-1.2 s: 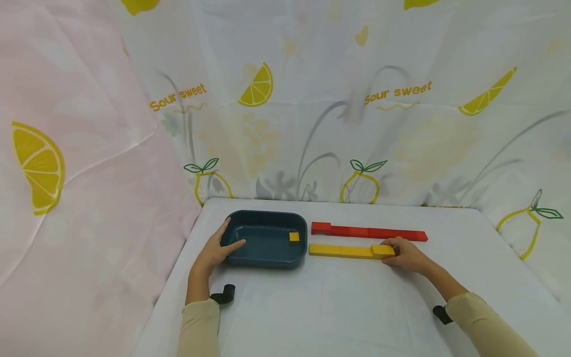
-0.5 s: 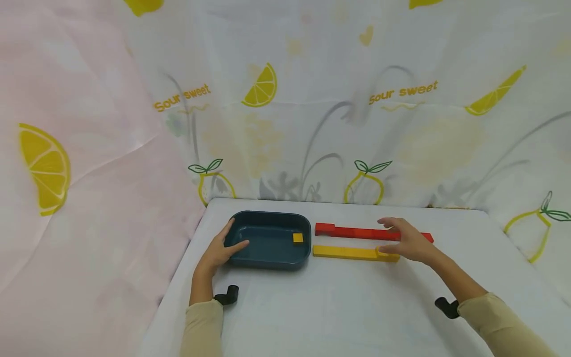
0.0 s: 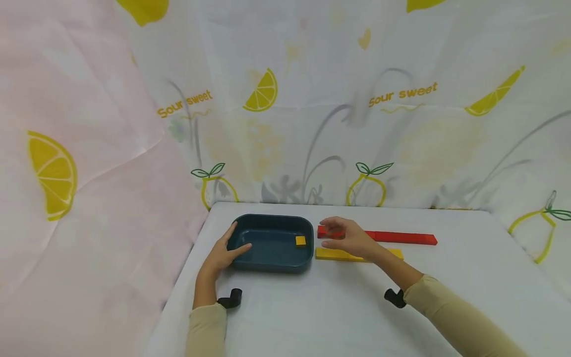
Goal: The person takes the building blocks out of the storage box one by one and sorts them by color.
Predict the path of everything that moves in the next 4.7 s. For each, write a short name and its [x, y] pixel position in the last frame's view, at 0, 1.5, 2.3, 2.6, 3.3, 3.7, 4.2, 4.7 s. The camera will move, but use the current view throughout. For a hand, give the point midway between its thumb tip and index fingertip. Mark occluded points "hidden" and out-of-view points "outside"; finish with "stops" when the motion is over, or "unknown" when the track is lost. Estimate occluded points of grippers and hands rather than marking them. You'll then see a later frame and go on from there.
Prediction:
small yellow cube block: [301, 241] [296, 244] [294, 236] [295, 234] [301, 225] [305, 225] [326, 227] [385, 220]
right hand: [317, 235] [288, 245] [285, 237] [287, 236] [291, 226] [296, 227] [318, 228] [375, 222]

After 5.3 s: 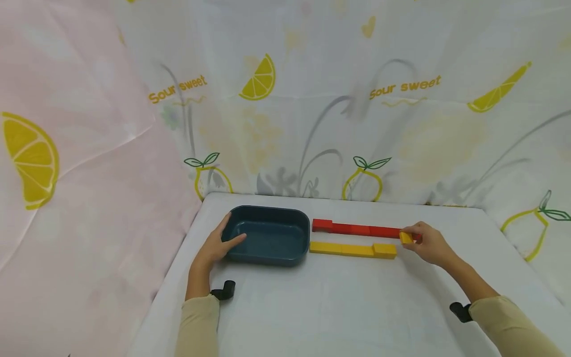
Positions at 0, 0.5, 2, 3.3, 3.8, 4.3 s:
small yellow cube block: [406, 238] [404, 249] [400, 252] [400, 251] [400, 251] hidden
right hand: [398, 242] [396, 253] [390, 255] stops

